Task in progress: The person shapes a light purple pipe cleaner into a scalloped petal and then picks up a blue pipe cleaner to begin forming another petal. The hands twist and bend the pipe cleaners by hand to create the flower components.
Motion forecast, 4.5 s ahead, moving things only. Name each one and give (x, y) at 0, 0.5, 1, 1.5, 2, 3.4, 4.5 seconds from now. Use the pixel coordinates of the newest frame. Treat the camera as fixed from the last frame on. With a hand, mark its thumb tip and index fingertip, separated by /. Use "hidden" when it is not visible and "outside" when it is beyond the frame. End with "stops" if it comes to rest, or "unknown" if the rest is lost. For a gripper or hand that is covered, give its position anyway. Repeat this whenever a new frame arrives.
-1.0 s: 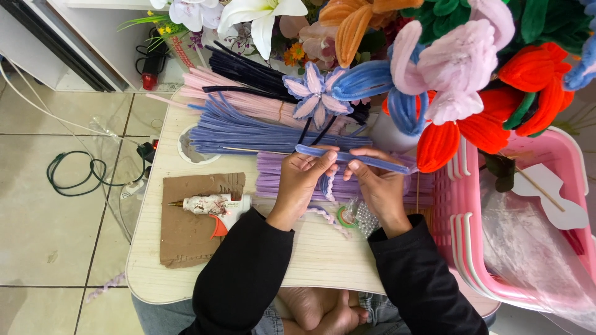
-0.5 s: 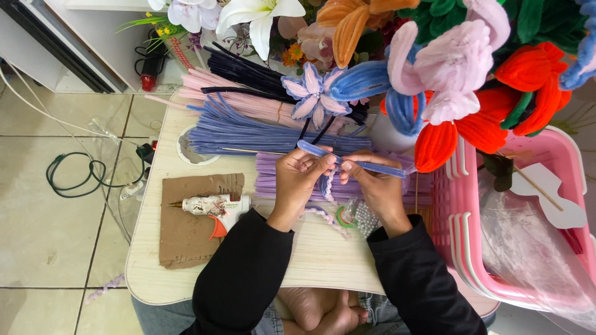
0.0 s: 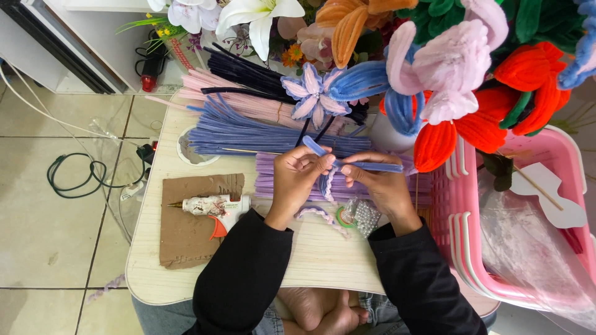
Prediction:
left hand: (335, 157)/(331, 148) (340, 166)/(337, 155) (336, 166)/(334, 158) (332, 159)/(329, 151) (341, 167)/(336, 157) (337, 164)/(334, 160) (336, 162)/(333, 162)
right hand: (342, 168)/(345, 161) (333, 183)/(336, 181) (344, 174)/(348, 164) (334, 178)/(337, 173) (336, 184)/(338, 178) (338, 168)/(339, 163) (332, 175)/(335, 170)

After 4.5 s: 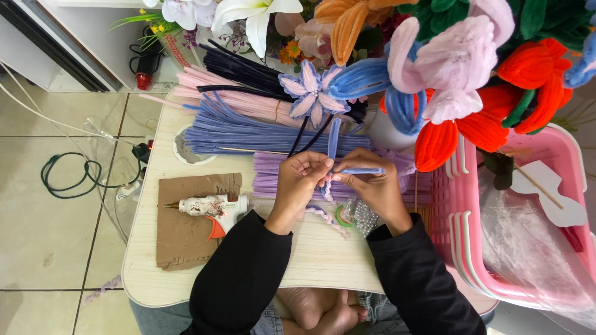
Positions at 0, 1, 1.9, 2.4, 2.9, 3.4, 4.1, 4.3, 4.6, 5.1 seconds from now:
folded blue pipe cleaner: (337, 163) (356, 148) (349, 150) (353, 148) (359, 152) (355, 151) (331, 163) (328, 163) (322, 171) (329, 173)
left hand: (334, 161)/(332, 161) (341, 168)/(340, 161) (337, 165)/(333, 156) (340, 167)/(337, 160) (343, 169)/(344, 159) (332, 161)/(331, 157) (312, 150)/(315, 146) (313, 146)/(314, 144) (324, 150)/(323, 150) (336, 162)/(324, 157)
right hand: (331, 174)/(333, 169) (344, 162)/(343, 161) (338, 167)/(339, 159) (348, 156)/(347, 151) (359, 147)/(355, 146) (357, 147)/(355, 151) (345, 160)/(343, 161) (342, 167)/(340, 162) (325, 184)/(318, 179) (343, 178)/(334, 157)

